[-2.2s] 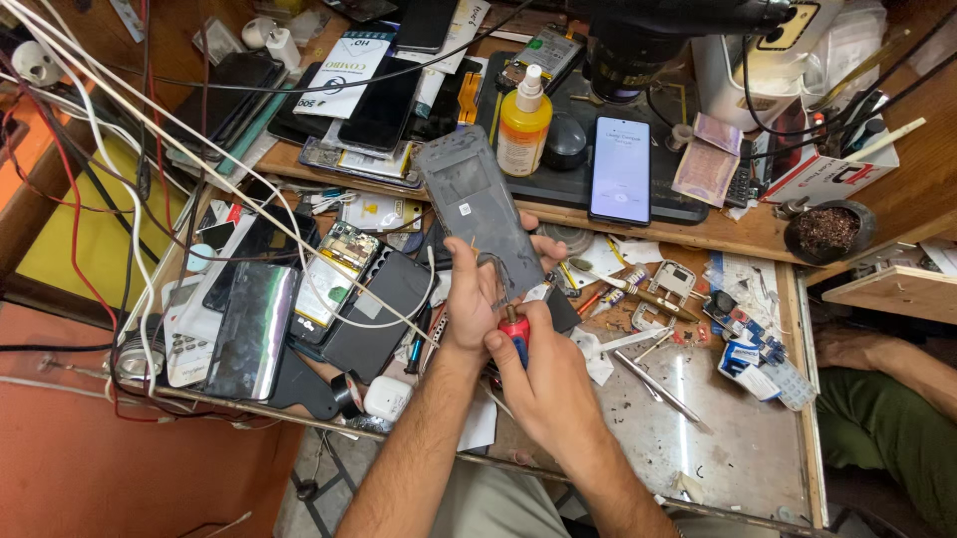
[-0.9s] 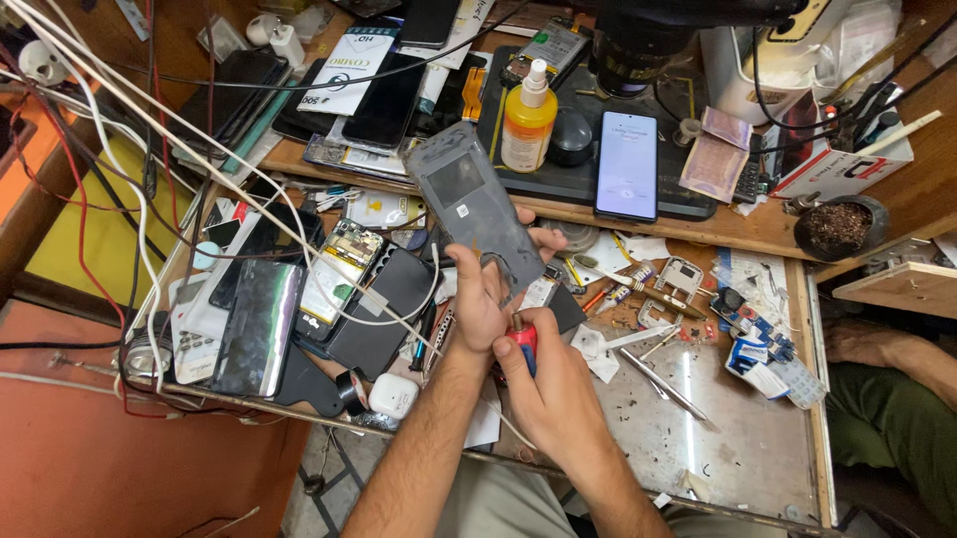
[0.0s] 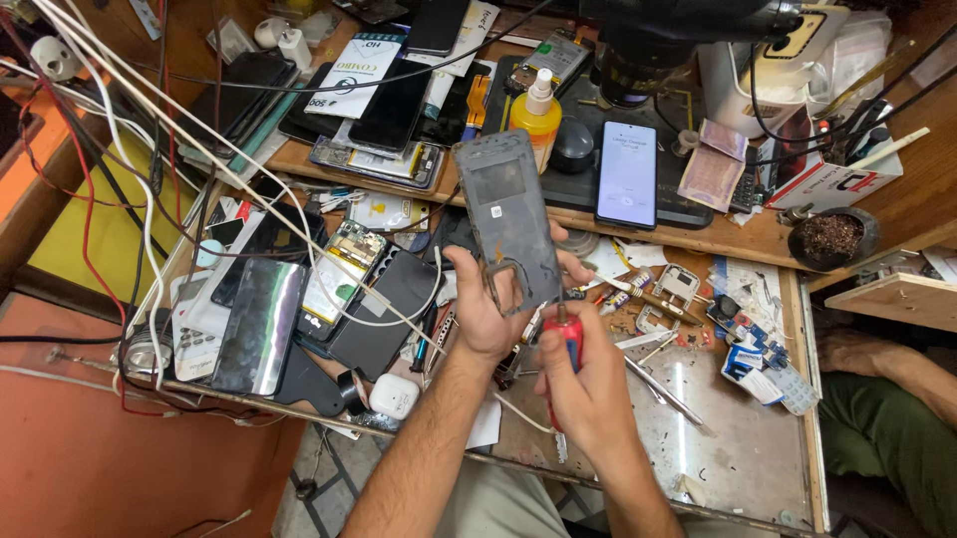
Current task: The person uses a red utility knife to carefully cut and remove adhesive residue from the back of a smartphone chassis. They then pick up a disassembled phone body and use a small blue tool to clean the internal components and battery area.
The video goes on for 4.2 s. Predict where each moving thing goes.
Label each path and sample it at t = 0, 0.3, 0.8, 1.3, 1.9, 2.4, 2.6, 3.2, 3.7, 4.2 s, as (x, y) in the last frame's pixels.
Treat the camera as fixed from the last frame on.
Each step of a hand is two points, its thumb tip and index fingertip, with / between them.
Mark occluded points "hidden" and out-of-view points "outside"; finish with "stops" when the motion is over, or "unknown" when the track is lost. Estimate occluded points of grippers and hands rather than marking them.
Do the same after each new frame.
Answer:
gray phone back cover: (507, 218) (505, 215) (581, 253) (555, 238) (557, 239) (565, 243) (564, 246) (501, 228) (408, 227) (412, 228)
red-handled adhesive removal tool: (564, 347) (564, 334) (626, 311) (593, 245) (562, 305) (603, 245) (612, 261) (591, 314) (518, 347) (491, 356)
left hand: (437, 249)/(551, 223) (459, 245)/(546, 219) (577, 274)/(612, 277) (557, 254)/(594, 244) (555, 251)/(588, 233) (564, 258)/(596, 251) (564, 261)/(598, 245) (481, 229)/(519, 191) (342, 253)/(414, 175) (345, 242)/(421, 172)
right hand: (544, 326)/(545, 316) (547, 323)/(563, 299) (674, 280)/(658, 269) (640, 236)/(657, 212) (616, 236)/(655, 186) (617, 270)/(590, 248) (606, 270)/(595, 244) (557, 310)/(574, 291) (496, 349)/(504, 313) (470, 362)/(483, 319)

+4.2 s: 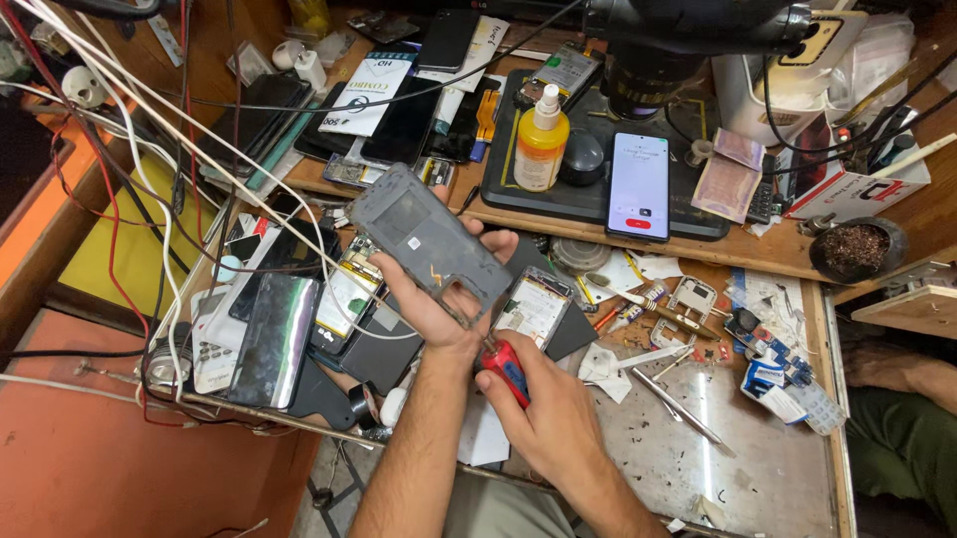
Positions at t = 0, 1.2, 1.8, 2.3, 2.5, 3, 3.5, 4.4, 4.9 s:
gray phone back cover: (429, 244) (449, 241) (456, 238) (453, 239) (447, 240) (463, 241) (466, 242) (483, 245) (496, 249)
left hand: (365, 258)/(438, 189) (386, 244)/(453, 194) (387, 244)/(466, 201) (377, 248)/(454, 195) (375, 251)/(450, 196) (386, 251)/(478, 201) (387, 255)/(474, 198) (407, 251)/(512, 229) (416, 252)/(531, 237)
right hand: (484, 377)/(497, 334) (482, 373)/(500, 337) (488, 377)/(504, 340) (486, 381)/(501, 349) (483, 382)/(497, 350) (485, 376)/(499, 346) (487, 377)/(501, 345) (492, 373)/(505, 349) (499, 366)/(516, 355)

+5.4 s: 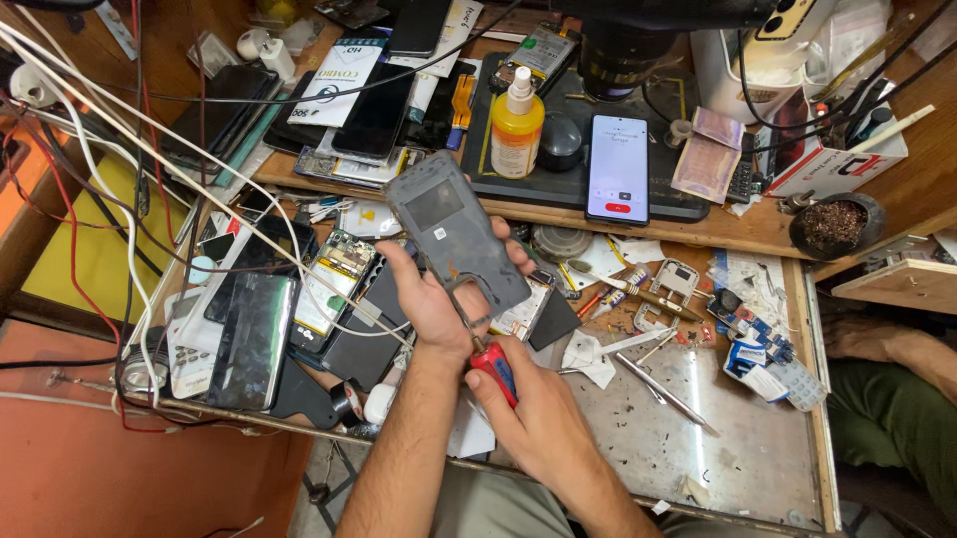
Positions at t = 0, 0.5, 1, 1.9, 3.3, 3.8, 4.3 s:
left hand: (371, 245)/(483, 212) (375, 246)/(491, 215) (380, 246)/(499, 219) (366, 247)/(458, 187) (372, 248)/(472, 205) (374, 249)/(464, 190) (376, 253)/(485, 218)

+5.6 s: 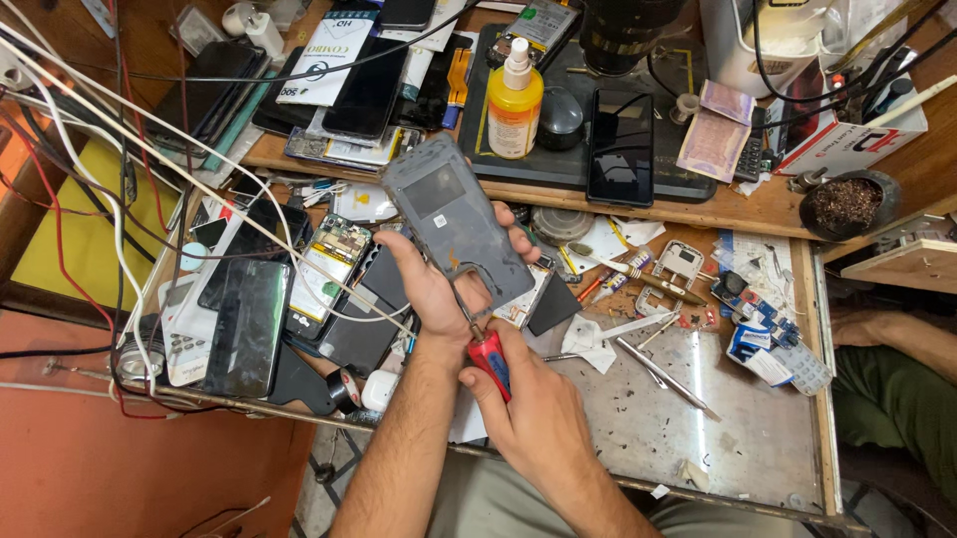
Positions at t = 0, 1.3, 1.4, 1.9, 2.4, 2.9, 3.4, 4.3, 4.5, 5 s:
gray phone back cover: (456, 223) (467, 226) (466, 226) (462, 226) (463, 224) (464, 226) (484, 248) (440, 256) stops
red-handled adhesive removal tool: (489, 360) (493, 353) (496, 352) (491, 355) (493, 356) (514, 346) (585, 303) (479, 359) stops
left hand: (370, 234)/(491, 205) (379, 238)/(498, 204) (377, 237)/(504, 208) (371, 240)/(491, 198) (375, 235)/(477, 172) (379, 234)/(482, 165) (379, 236)/(490, 169) (322, 242)/(435, 196) stops
right hand: (469, 372)/(499, 320) (471, 362)/(500, 321) (475, 362)/(501, 322) (473, 364)/(496, 331) (472, 366)/(497, 324) (495, 352)/(515, 323) (539, 302)/(575, 274) (451, 369)/(487, 344) stops

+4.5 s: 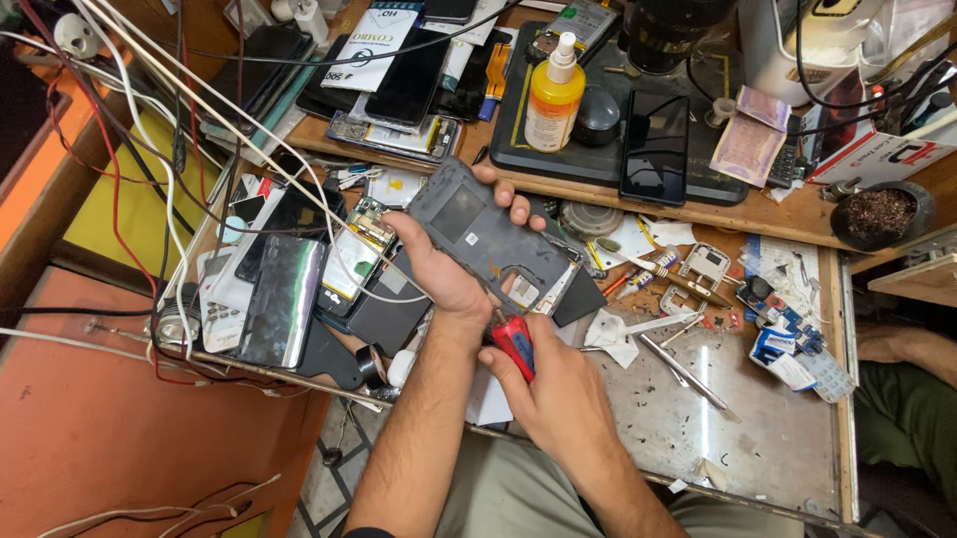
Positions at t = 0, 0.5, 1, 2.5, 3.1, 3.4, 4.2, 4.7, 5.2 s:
gray phone back cover: (487, 239) (486, 240) (492, 241) (499, 237) (495, 236) (506, 240) stops
left hand: (375, 218)/(488, 180) (373, 216)/(485, 178) (380, 218)/(490, 178) (396, 192)/(510, 156) (398, 193)/(501, 158) (406, 198)/(520, 163) (418, 200)/(530, 164) (427, 204)/(526, 176) (412, 213)/(519, 173)
right hand: (487, 353)/(522, 337) (490, 354)/(525, 337) (496, 354)/(528, 332) (493, 355)/(524, 345) (487, 355)/(524, 347) (492, 347)/(531, 342) (491, 343)/(533, 327) (493, 338)/(534, 305) (494, 349)/(532, 336)

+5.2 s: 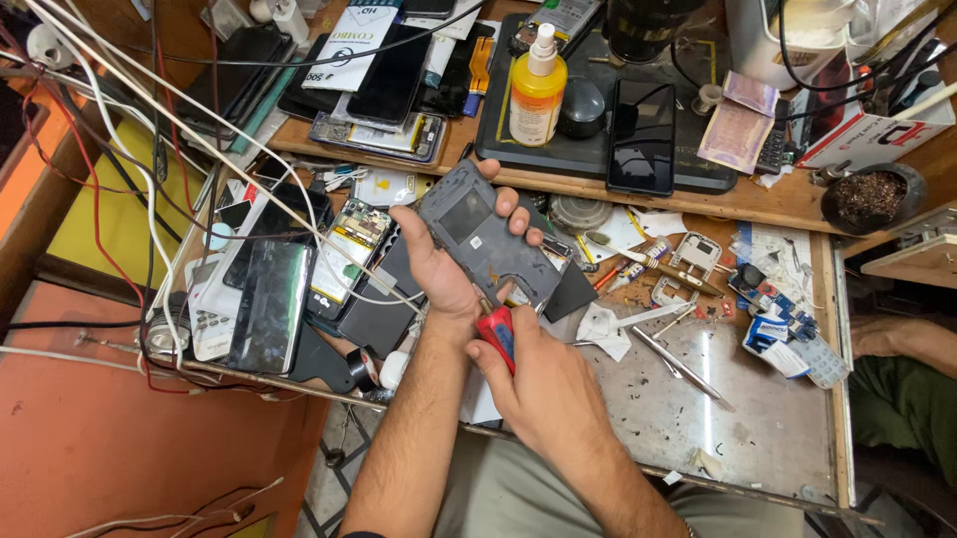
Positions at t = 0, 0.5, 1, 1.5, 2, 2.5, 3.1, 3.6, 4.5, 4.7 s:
right hand: (475, 346)/(514, 331) (474, 337)/(514, 313) (476, 345)/(517, 331) (474, 341)/(510, 302) (478, 346)/(519, 337) (481, 343)/(519, 336) (479, 339)/(519, 333) (479, 347)/(519, 342) (476, 340)/(513, 315) (473, 341)/(511, 316)

